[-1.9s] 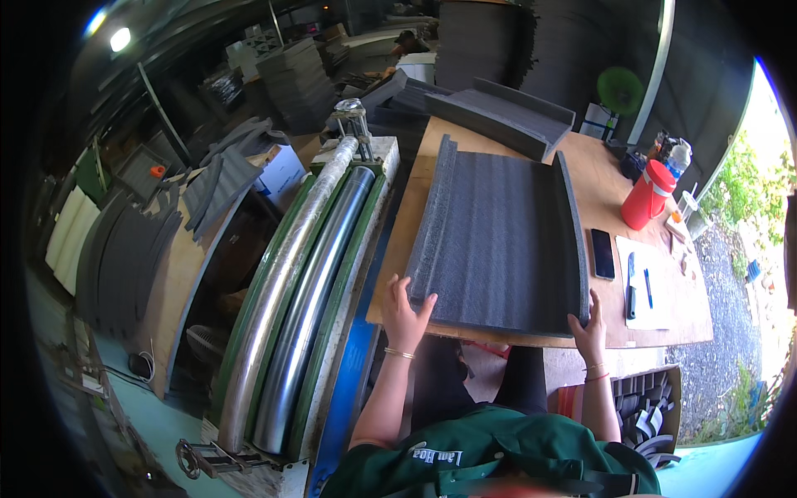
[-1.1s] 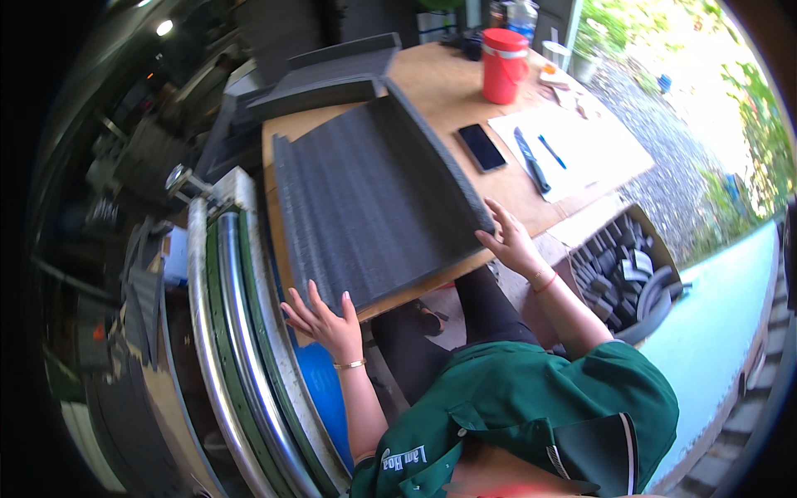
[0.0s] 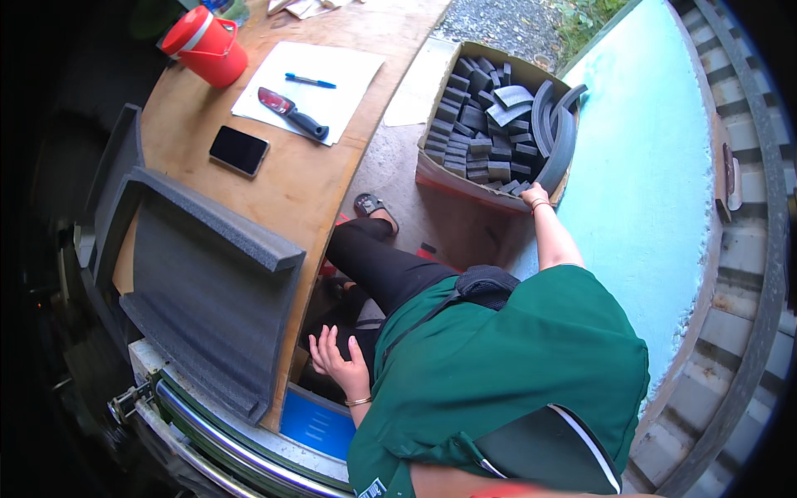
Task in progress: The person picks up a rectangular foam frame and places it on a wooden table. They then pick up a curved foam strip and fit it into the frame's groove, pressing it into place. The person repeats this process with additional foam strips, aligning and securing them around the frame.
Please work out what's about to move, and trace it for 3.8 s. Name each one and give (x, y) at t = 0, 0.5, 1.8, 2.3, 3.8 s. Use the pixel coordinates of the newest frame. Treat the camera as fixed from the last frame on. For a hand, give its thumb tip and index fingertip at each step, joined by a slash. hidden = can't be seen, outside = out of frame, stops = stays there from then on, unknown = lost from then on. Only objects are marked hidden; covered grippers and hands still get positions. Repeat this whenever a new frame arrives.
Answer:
curved gray foam strip: (562, 149) (565, 143) outside outside outside
left hand: (351, 339)/(332, 327) (353, 340)/(335, 328) (211, 444)/(184, 436) (215, 411)/(236, 395) (196, 458)/(199, 425)
right hand: (523, 192)/(530, 184) (533, 195)/(536, 177) (325, 230)/(277, 188) (208, 219)/(222, 237) (268, 385)/(275, 411)

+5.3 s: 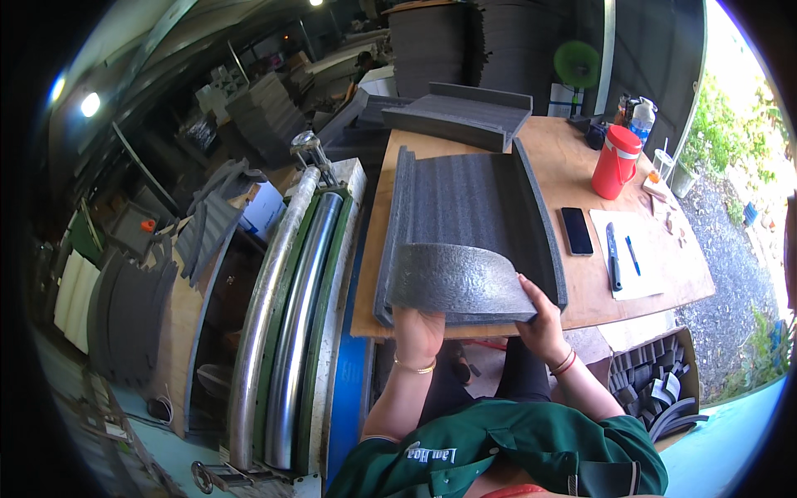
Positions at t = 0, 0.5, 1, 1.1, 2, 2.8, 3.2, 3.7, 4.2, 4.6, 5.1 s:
curved gray foam strip: (458, 279) (550, 262) (462, 287) (429, 303) (465, 259) (484, 303) (477, 310) (477, 309) (472, 308) (476, 308) (487, 311)
left hand: (408, 286)/(417, 267) (519, 356)/(536, 336) (425, 306)/(381, 294) (412, 318)/(357, 313) (382, 290)/(367, 269) (402, 313)/(400, 297) (389, 320)/(400, 301) (404, 317)/(405, 294) (400, 317)/(400, 299) (401, 318)/(403, 299) (398, 323)/(382, 294)
right hand: (519, 313)/(521, 276) (588, 236)/(595, 218) (514, 310)/(496, 300) (485, 337)/(465, 337) (567, 277)/(583, 253) (566, 300)/(562, 278) (552, 310)/(545, 288) (543, 309)/(539, 291) (542, 307)/(537, 288) (518, 303)/(514, 279) (424, 322)/(434, 307)

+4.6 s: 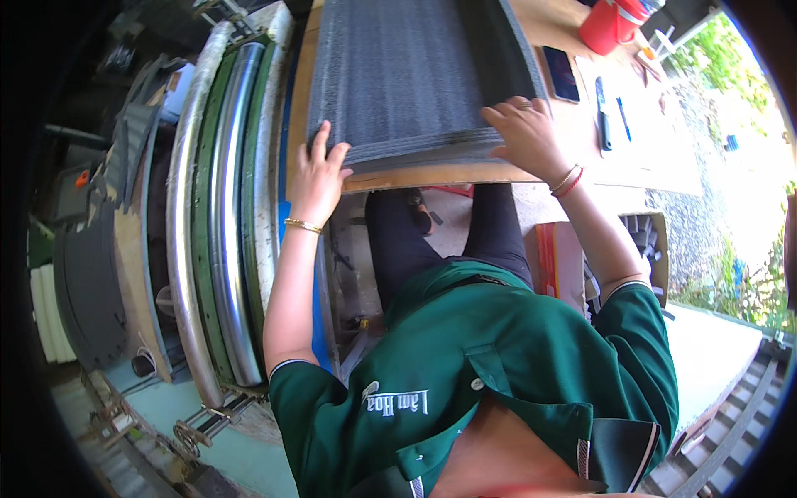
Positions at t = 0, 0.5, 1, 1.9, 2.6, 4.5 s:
curved gray foam strip: (436, 149) (441, 151) (436, 149) (434, 148) (448, 144) (451, 142)
left hand: (345, 169)/(344, 145) (341, 175)/(317, 143) (327, 149)/(311, 132) (327, 150)/(318, 139) (342, 152)/(317, 147) unknown
right hand: (493, 145)/(487, 114) (373, 169)/(384, 150) (359, 160)/(366, 143) (364, 163)/(369, 149) (394, 161)/(387, 146) (574, 73)/(570, 77)

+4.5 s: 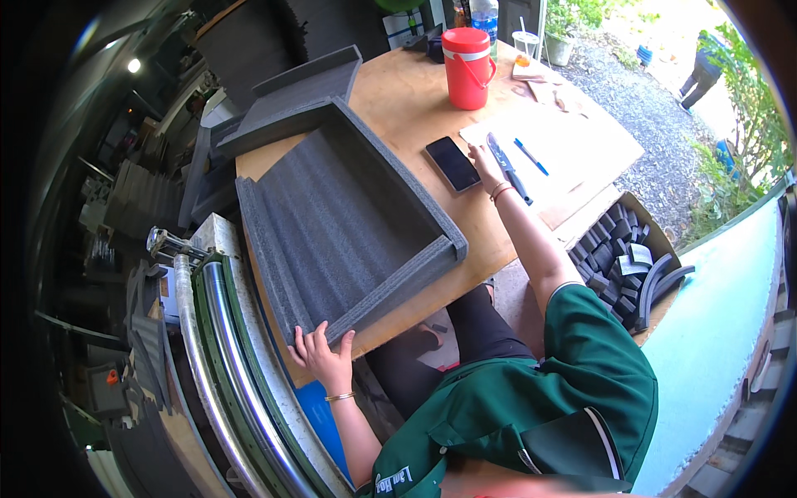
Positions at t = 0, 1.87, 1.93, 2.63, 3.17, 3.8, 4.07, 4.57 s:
right hand: (467, 146)/(469, 148) (481, 138)/(482, 140) (480, 141)/(478, 143) (444, 262)/(441, 240) (441, 255)/(442, 239) (451, 253)/(435, 238) (451, 254)/(438, 241) (394, 308)/(381, 284)

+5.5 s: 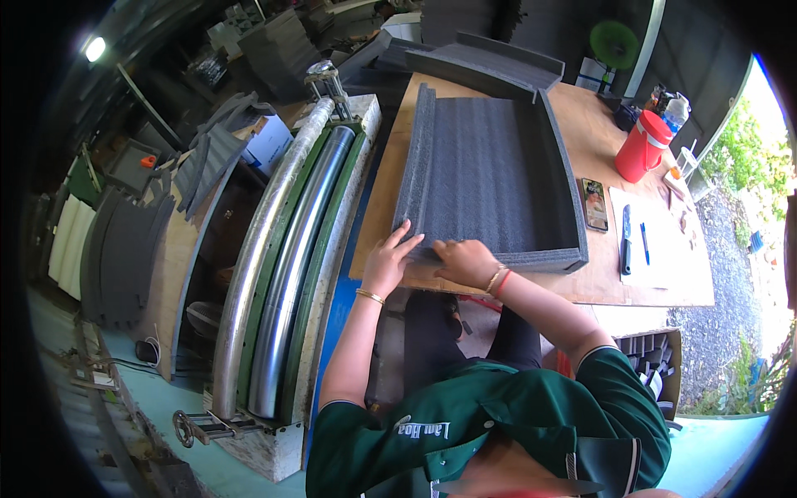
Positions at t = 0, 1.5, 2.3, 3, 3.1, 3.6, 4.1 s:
black smartphone: (594, 204) (594, 204) (594, 204) (592, 200) (591, 200) (599, 215) (604, 255)
left hand: (406, 256)/(420, 234) (397, 238)/(394, 236) (405, 240)/(390, 233) (385, 245)/(370, 236) stops
right hand: (442, 271)/(443, 252) (438, 259)/(436, 252) (512, 208)/(520, 189) (574, 208)/(610, 196) (574, 207)/(610, 195) (584, 226)/(619, 212) (587, 270)/(625, 253)

